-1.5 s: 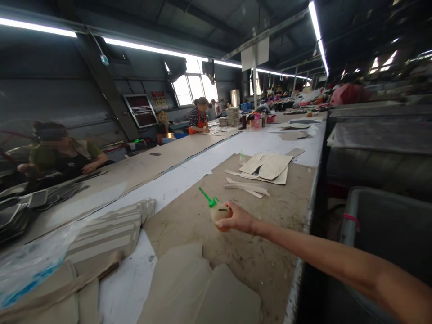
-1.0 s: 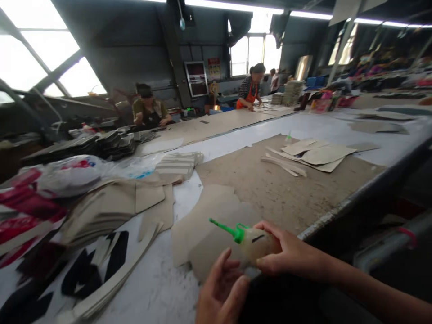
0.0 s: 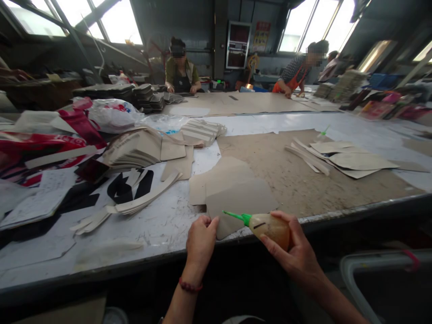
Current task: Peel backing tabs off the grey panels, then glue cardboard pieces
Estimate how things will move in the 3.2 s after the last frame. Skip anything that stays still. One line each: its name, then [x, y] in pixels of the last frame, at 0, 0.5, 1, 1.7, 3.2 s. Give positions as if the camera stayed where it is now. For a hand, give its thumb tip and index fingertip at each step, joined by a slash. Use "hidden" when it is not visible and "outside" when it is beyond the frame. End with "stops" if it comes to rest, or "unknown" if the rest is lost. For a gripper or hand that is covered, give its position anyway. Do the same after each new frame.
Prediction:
glue bottle with green nozzle: [268, 229] [261, 229] [257, 224] [257, 224] [252, 223]
right hand: [265, 237]/[272, 216] [261, 237]/[264, 218] [260, 231]/[261, 216] [259, 231]/[257, 216] [256, 229]/[251, 216]

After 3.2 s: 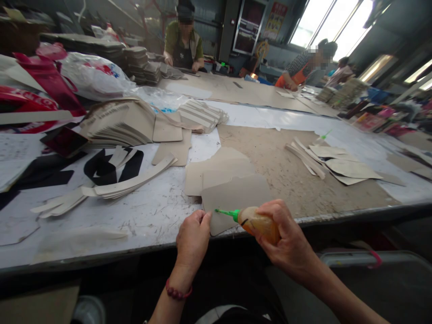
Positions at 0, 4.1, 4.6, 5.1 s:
glue bottle with green nozzle: [257, 223] [394, 218] [395, 216] [388, 226]
right hand: [260, 229]/[258, 216] [385, 216]/[399, 216] [384, 214]/[397, 215] [372, 218]/[383, 217]

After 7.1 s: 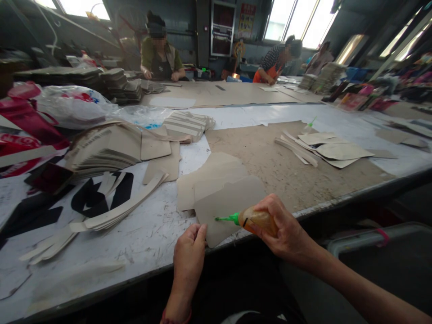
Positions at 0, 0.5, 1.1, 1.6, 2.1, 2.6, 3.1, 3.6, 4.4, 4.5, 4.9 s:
glue bottle with green nozzle: [258, 221] [260, 218] [308, 204] [297, 197] [297, 199] [268, 209] [246, 212] [264, 203] [285, 190] [273, 201] [243, 218]
grey cardboard panel: [229, 207] [229, 207] [228, 210] [228, 209] [227, 209] [229, 214] [225, 217] [225, 216] [228, 217] [227, 216] [224, 215]
left hand: [207, 224]/[209, 236] [208, 224]/[209, 235] [209, 223]/[203, 229] [210, 222]/[204, 230] [209, 223]/[204, 230] [212, 230]/[207, 229] [206, 224]/[207, 227] [207, 224]/[206, 228] [207, 224]/[202, 227] [208, 224]/[204, 228] [206, 226]/[206, 228]
right hand: [257, 226]/[255, 216] [258, 222]/[258, 212] [304, 204]/[310, 198] [293, 198]/[298, 190] [293, 199]/[297, 192] [264, 210]/[268, 200] [244, 214]/[246, 205] [261, 207]/[262, 197] [280, 192]/[285, 185] [270, 202]/[274, 194] [241, 221]/[243, 210]

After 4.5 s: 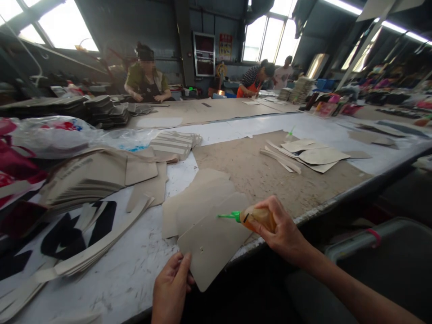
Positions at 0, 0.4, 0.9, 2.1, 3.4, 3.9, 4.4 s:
glue bottle with green nozzle: [257, 219] [226, 243] [223, 244] [267, 205] hidden [272, 207] [262, 213]
right hand: [254, 220]/[257, 211] [225, 246]/[225, 234] [224, 247]/[221, 236] [264, 207]/[266, 199] unknown

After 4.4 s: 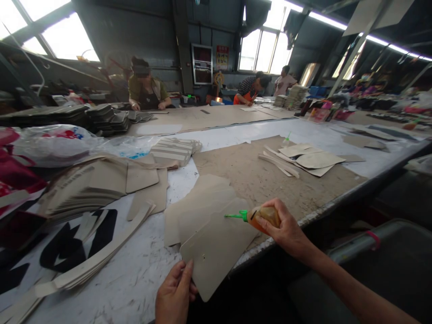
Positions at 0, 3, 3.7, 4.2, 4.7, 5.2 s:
glue bottle with green nozzle: [263, 218] [304, 206] [241, 232] [234, 250] [229, 251] [229, 250]
grey cardboard panel: [217, 246] [237, 166] stops
grey cardboard panel: [200, 214] [200, 214] [200, 214] [210, 240] stops
left hand: [196, 260]/[193, 262] [216, 152]/[213, 153] [188, 258]/[181, 260] [185, 261]/[188, 262] [186, 262]/[188, 267] [186, 263]/[188, 267]
right hand: [261, 218]/[264, 211] [302, 199]/[297, 201] [239, 234]/[243, 224] [232, 251]/[234, 239] [227, 255]/[226, 242] [230, 255]/[226, 242]

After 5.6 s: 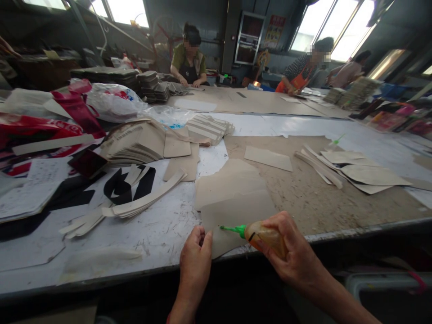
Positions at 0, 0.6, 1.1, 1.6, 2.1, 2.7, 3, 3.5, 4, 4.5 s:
glue bottle with green nozzle: [265, 238] [274, 246] [268, 234] [262, 240] [266, 244] [310, 232] [324, 237] [315, 231] [313, 231] [308, 228]
grey cardboard panel: [236, 217] [236, 220] [234, 217] [234, 218] [234, 217] [228, 220] [220, 224] [215, 225] stops
left hand: [213, 230]/[213, 235] [214, 230]/[214, 234] [214, 230]/[214, 233] [215, 231]/[215, 234] [214, 231]/[215, 234] [212, 230]/[210, 230] [209, 230]/[204, 229] stops
right hand: [264, 242]/[262, 231] [271, 245]/[275, 234] [265, 237]/[269, 226] [259, 242]/[261, 230] [262, 246]/[263, 236] [306, 231]/[312, 224] [319, 233]/[325, 229] [310, 228]/[316, 223] [307, 229]/[314, 224] [303, 227]/[309, 220]

